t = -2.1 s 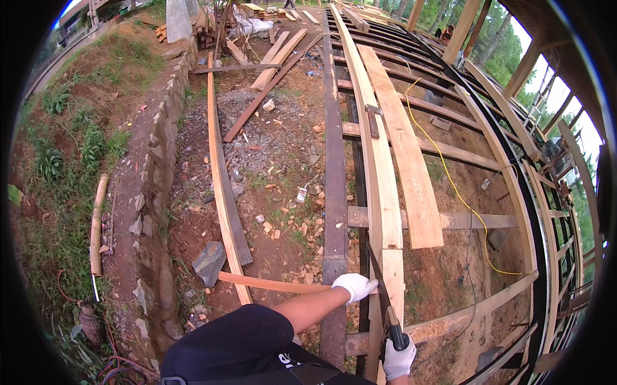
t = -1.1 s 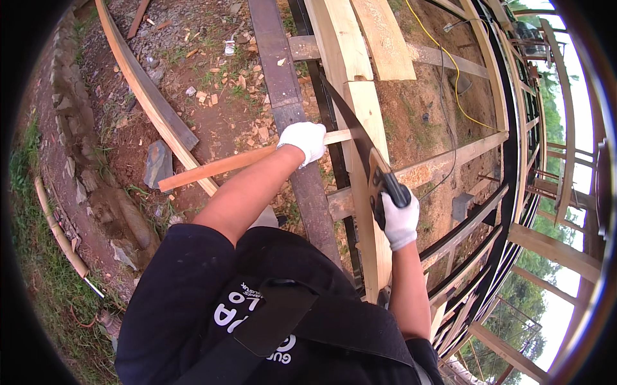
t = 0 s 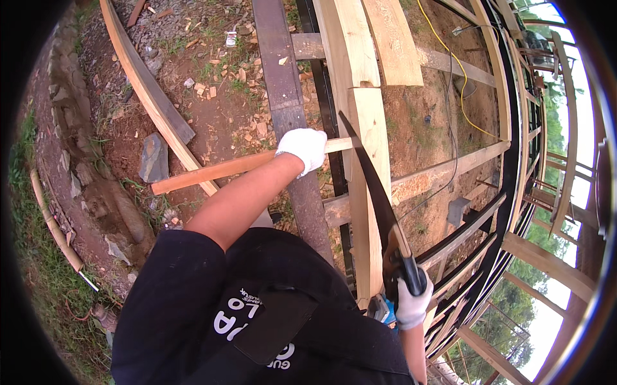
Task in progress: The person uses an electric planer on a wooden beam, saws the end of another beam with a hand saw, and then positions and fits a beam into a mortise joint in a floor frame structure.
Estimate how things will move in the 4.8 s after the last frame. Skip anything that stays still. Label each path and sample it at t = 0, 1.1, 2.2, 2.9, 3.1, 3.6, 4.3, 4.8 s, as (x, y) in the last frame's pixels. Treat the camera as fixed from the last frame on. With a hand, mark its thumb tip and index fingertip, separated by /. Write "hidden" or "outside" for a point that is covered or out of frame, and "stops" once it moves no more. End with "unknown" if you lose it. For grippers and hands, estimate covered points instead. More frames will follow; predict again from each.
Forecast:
hand saw with black handle: (388, 218) (376, 189) (354, 128) (381, 229) (366, 141) (363, 142) (383, 233) (382, 233)
right hand: (395, 268)/(401, 257) (386, 247)/(390, 238) (371, 183)/(376, 182) (390, 279)/(396, 269) (374, 193)/(377, 193) (370, 188)/(374, 188) (387, 277)/(392, 267) (385, 274)/(389, 267)

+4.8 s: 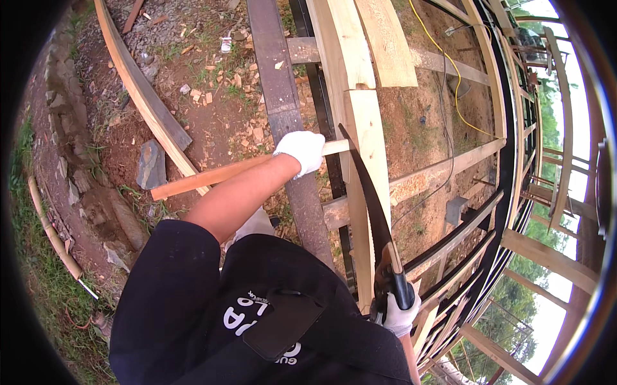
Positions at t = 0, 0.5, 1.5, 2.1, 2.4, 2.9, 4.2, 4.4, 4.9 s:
hand saw with black handle: (381, 231) (379, 226) (379, 228) (358, 143) (377, 220) (378, 214) (367, 197) (355, 162) (359, 255)
left hand: (318, 156)/(313, 150) (319, 156)/(313, 150) (321, 158)/(314, 150) (322, 157)/(315, 150) (320, 157)/(314, 149) (322, 157)/(315, 149) (320, 158)/(313, 149) (318, 158)/(311, 149) (269, 155)/(260, 147)
right hand: (386, 272)/(389, 264) (384, 267)/(389, 259) (384, 285)/(389, 277) (368, 193)/(372, 195) (385, 279)/(391, 268) (386, 273)/(389, 263) (374, 249)/(378, 243) (364, 212)/(370, 211) (358, 298)/(366, 293)

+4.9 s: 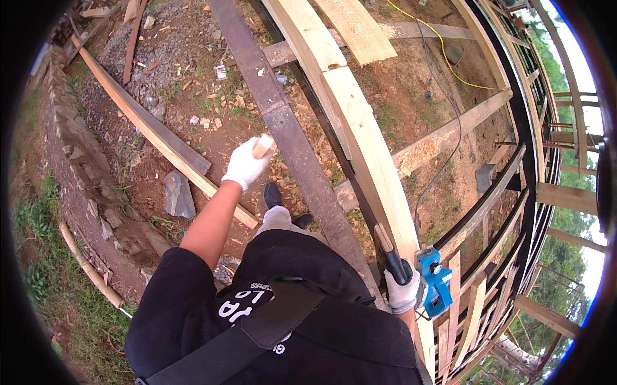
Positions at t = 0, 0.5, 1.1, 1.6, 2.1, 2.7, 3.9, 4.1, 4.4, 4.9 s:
hand saw with black handle: (376, 226) (414, 196) (403, 179) (388, 138) (378, 121) (404, 167) (392, 135) (390, 134) (400, 148) (389, 131)
thin orange wooden strip: (253, 162) (246, 221) stops
left hand: (271, 152)/(262, 147) (239, 114)/(217, 104) (319, 56)/(300, 54) (319, 55)/(302, 56) (315, 56)/(301, 61) (319, 57)/(290, 58) (335, 68)/(302, 66) (326, 57)/(296, 57) (333, 57)/(305, 56) (326, 55)/(303, 54)
right hand: (385, 272)/(393, 265) (413, 252)/(420, 244) (441, 248)/(445, 231) (414, 182)/(416, 176) (400, 167)/(403, 157) (437, 215)/(438, 205) (418, 166)/(416, 162) (405, 171)/(409, 167) (419, 185)/(421, 183) (401, 162)/(406, 161)

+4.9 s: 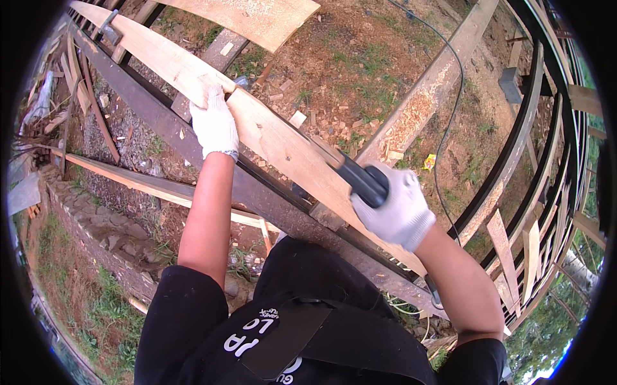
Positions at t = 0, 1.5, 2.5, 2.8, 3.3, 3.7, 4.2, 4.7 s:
hand saw with black handle: (326, 154) (313, 158) (352, 191) (298, 137) (302, 136) (317, 151) (330, 155) (301, 134)
left hand: (216, 85)/(202, 92) (206, 93)/(196, 98) (206, 95)/(196, 100) (212, 92)/(197, 98) (214, 89)/(196, 102) stops
right hand: (355, 196)/(364, 186) (348, 215)/(353, 199) (398, 268)/(399, 241) (326, 186)/(331, 166) (328, 182)/(333, 167) (344, 192)/(352, 185) (361, 197)/(364, 189) (334, 173)/(341, 163)

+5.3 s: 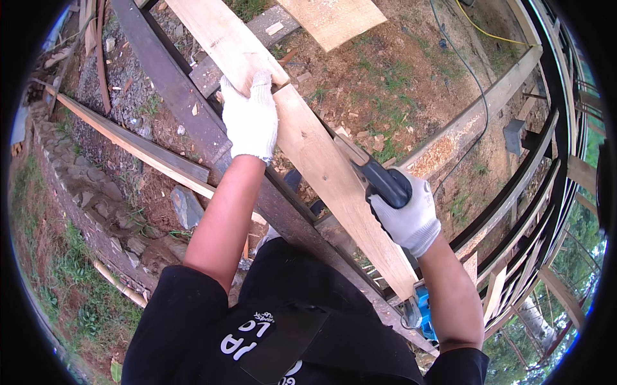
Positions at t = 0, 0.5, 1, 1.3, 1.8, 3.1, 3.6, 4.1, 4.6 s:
hand saw with black handle: (349, 149) (352, 160) (349, 159) (406, 231) (401, 231) (398, 218) (401, 202) (369, 184) (439, 137)
left hand: (259, 73)/(232, 76) (262, 74)/(225, 78) (256, 74)/(228, 78) (250, 74)/(223, 77) (244, 78)/(220, 78) (245, 77)/(220, 79) (238, 77)/(225, 77) (243, 78)/(229, 77) (256, 81)/(223, 84)
right hand: (367, 200)/(374, 195) (367, 206)/(376, 203) (363, 205)/(371, 197) (427, 306)/(425, 301) (427, 325)/(431, 308) (413, 318)/(420, 300) (414, 297)/(417, 278) (386, 261)/(389, 242) (430, 245)/(437, 227)

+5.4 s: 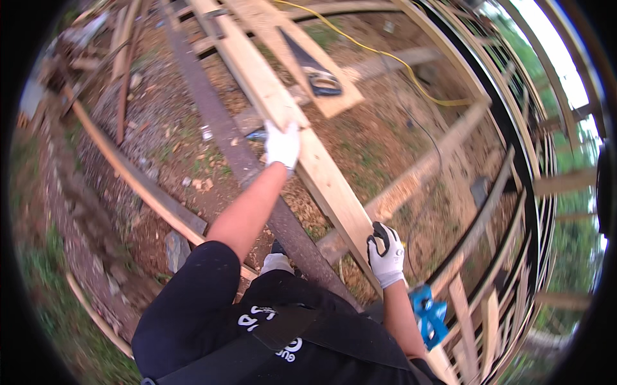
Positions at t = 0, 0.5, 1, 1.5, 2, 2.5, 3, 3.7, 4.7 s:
blue electric planer: (427, 316) (421, 307) (429, 301) (369, 140) (296, 52) (285, 40) stops
hatchet with brown handle: (215, 23) (215, 23) (215, 23) (215, 23) (215, 23) (215, 23) (219, 25) (245, 17) (245, 17)
left hand: (295, 124)/(268, 123) (307, 254)/(306, 243) (218, 215)/(215, 209) (196, 91)/(178, 94) (201, 89)/(177, 97) (202, 91)/(177, 98) (183, 61)/(166, 68) (179, 57)/(162, 66) (222, 76)/(252, 60)
right hand: (369, 241)/(376, 225) (420, 333)/(449, 332) (438, 316)/(453, 306) (384, 144)/(401, 130) (300, 48)/(311, 39) (226, 41)/(239, 18) (224, 41)/(232, 26) (214, 49)/(230, 41) (251, 121)/(281, 102)

